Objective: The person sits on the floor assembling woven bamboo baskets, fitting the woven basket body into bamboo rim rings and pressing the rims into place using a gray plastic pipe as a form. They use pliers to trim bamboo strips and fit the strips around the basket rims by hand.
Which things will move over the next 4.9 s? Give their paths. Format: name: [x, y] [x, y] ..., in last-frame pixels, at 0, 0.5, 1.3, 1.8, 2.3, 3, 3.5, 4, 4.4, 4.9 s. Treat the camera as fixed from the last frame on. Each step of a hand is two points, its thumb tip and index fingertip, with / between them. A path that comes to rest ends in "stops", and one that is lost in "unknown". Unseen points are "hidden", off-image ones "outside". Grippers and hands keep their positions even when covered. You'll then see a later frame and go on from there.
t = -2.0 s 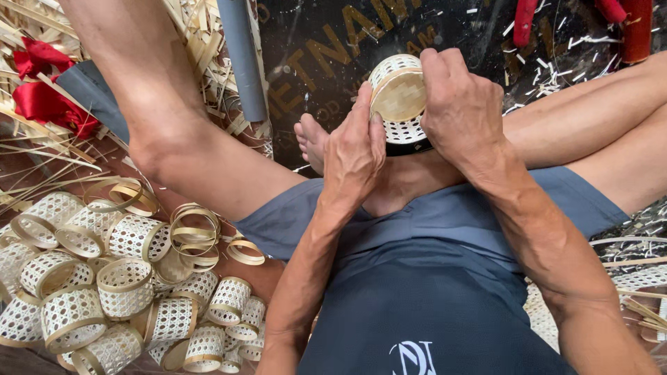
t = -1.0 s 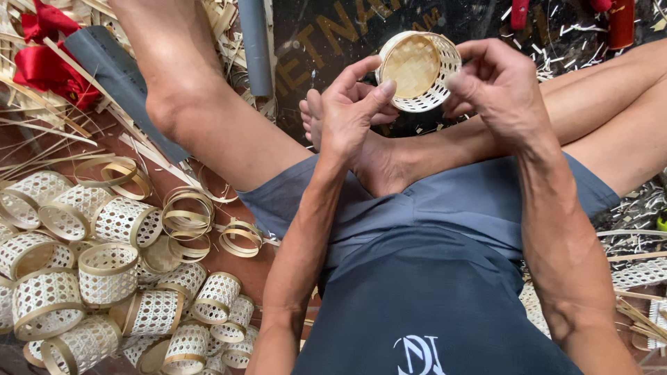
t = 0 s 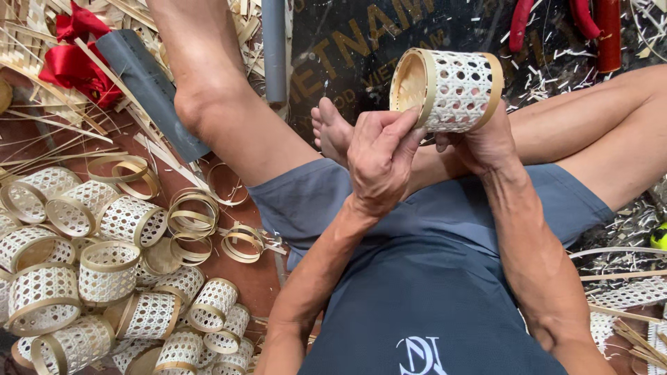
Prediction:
woven bamboo basket: [446, 91] [451, 121] [428, 101] [428, 101] [454, 122] [458, 128] [463, 124] [472, 123] stops
narrow gray plastic pipe: [274, 50] [274, 50] [271, 15] [557, 126] [529, 163] [536, 147] [526, 142] [527, 163] [535, 184] [512, 163]
left hand: [419, 133]/[413, 108] [415, 147]/[425, 124] [272, 43]/[255, 18] [433, 180]/[438, 130] [434, 103]/[434, 94] [439, 115]/[438, 108] [443, 115]/[434, 121] [449, 118]/[443, 124] [448, 116]/[444, 118] [458, 118]/[461, 101]
right hand: [453, 98]/[443, 91] [469, 119]/[466, 110] [499, 91]/[488, 108] outside/[626, 101] [637, 250]/[609, 215] [612, 197]/[569, 177] [606, 187]/[582, 166] [588, 197]/[590, 185] [621, 214]/[582, 198] [594, 213]/[558, 202]

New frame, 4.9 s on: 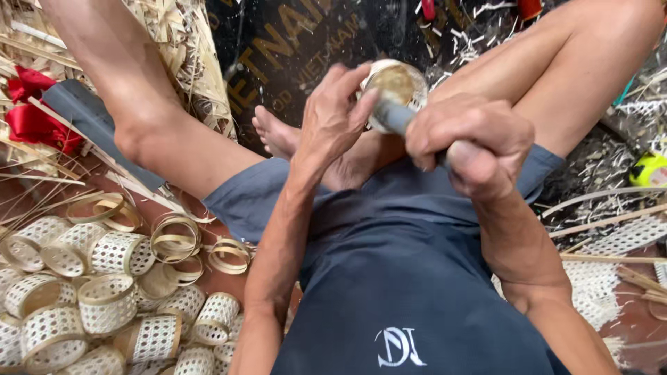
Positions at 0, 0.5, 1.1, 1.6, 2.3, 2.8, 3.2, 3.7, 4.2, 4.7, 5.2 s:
woven bamboo basket: [396, 94] [387, 98] [385, 95] [387, 90] [381, 101] [380, 99] [382, 100] [378, 108] [374, 103] [373, 98] [377, 105]
narrow gray plastic pipe: [401, 120] [336, 117] [308, 114] [303, 117] [284, 149] [323, 143] [302, 153] [341, 130] [335, 145] [329, 144] [348, 130]
left hand: [375, 88]/[373, 71] [369, 73]/[370, 59] [361, 79]/[364, 60] [356, 81]/[356, 64] [374, 61]/[383, 64] [367, 60]/[372, 58] [361, 68]/[375, 59] [353, 72]/[376, 60] [349, 70]/[366, 53] [350, 70]/[360, 49] [355, 67]/[365, 48]
right hand: [461, 151]/[437, 148] [457, 141]/[439, 134] [426, 131]/[408, 119] [411, 127]/[402, 113] [388, 184]/[385, 170] [413, 151]/[409, 149] [406, 159]/[390, 153] [427, 142]/[411, 129] [409, 142]/[395, 138] [396, 144]/[380, 148] [401, 127]/[380, 122]

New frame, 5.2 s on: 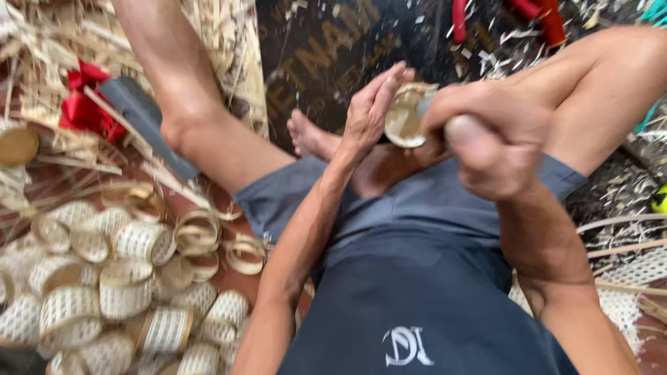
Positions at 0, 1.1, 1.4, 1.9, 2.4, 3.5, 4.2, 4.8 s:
woven bamboo basket: [410, 115] [339, 95] [296, 93] [310, 122] [331, 157] [355, 132] [354, 106] [360, 99]
narrow gray plastic pipe: [425, 104] outside outside [392, 1] [390, 36] stops
left hand: [393, 75]/[403, 59] [308, 92]/[310, 59] [290, 86]/[297, 61] [280, 111]/[294, 83] [287, 111]/[326, 112] [350, 152]/[342, 146] [336, 131]/[324, 107] [338, 122]/[329, 100]

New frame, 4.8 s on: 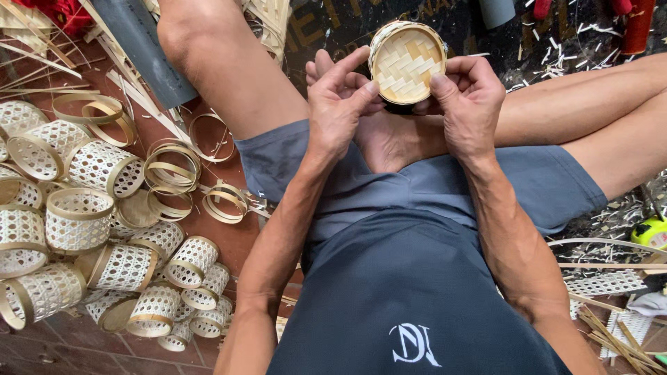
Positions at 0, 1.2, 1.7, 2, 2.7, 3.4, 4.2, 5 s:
woven bamboo basket: [407, 64] [410, 38] [418, 58] [420, 63] [409, 100] [414, 96] [409, 88] [408, 64]
left hand: [374, 85]/[368, 54] [379, 67]/[375, 33] [413, 30]/outside [418, 35]/[418, 18] [403, 73]/[403, 55] [392, 96]/[383, 72] [372, 106]/[366, 88] [376, 83]/[368, 55]
right hand: [434, 75]/[442, 65] [441, 65]/[444, 33] [445, 34]/[451, 29] [451, 31]/[454, 33] [425, 76]/[433, 63] [440, 87]/[449, 72] [460, 89]/[458, 91] [434, 59]/[444, 55]

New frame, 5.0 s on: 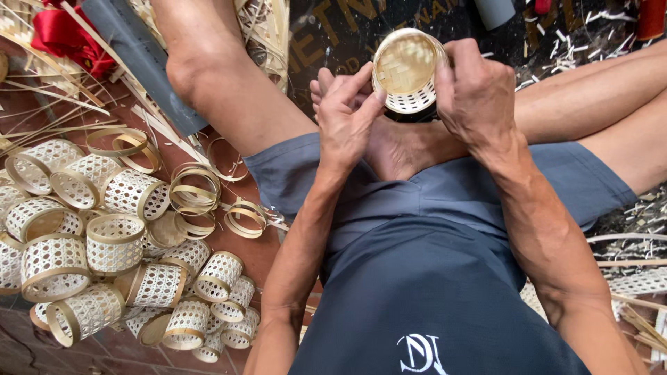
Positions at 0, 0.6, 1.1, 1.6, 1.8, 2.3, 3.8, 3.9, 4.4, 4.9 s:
narrow gray plastic pipe: [494, 12] [494, 12] [494, 12] [494, 12] [494, 12] outside [482, 55] [457, 87] [439, 218] [433, 69]
thin bamboo strip: hidden hidden hidden hidden hidden outside [635, 175] [608, 233] [454, 130] [503, 156]
left hand: [379, 92]/[369, 65] [372, 69]/[373, 51] [163, 85]/[151, 54] [185, 111]/[198, 88] [209, 129]/[216, 110] outside [450, 76]/[486, 83] [440, 102]/[479, 106] [417, 231]/[437, 228] [423, 102]/[432, 45]
right hand: [435, 62]/[446, 57] [438, 65]/[439, 56] outside unknown

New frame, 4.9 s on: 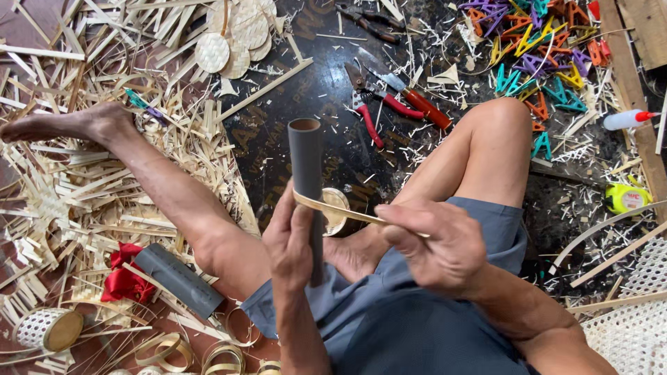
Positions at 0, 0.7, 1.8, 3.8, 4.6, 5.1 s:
narrow gray plastic pipe: [308, 193] [326, 179] [403, 290] hidden hidden hidden
thin bamboo strip: [349, 214] [316, 210] [395, 317] [245, 256] [284, 203] [294, 218]
dark-handled pliers: [370, 21] [370, 21] hidden [351, 9] [290, 196] [322, 213]
left hand: [308, 209]/[302, 183] [325, 217]/[308, 189] [376, 277]/[396, 264] [252, 270]/[249, 260] [291, 205]/[286, 198] [297, 222]/[291, 217]
right hand: [386, 232]/[385, 211] [371, 196]/[369, 198] [381, 319]/[361, 281] [365, 19]/[359, 10] [343, 197]/[311, 172] [350, 234]/[339, 226]

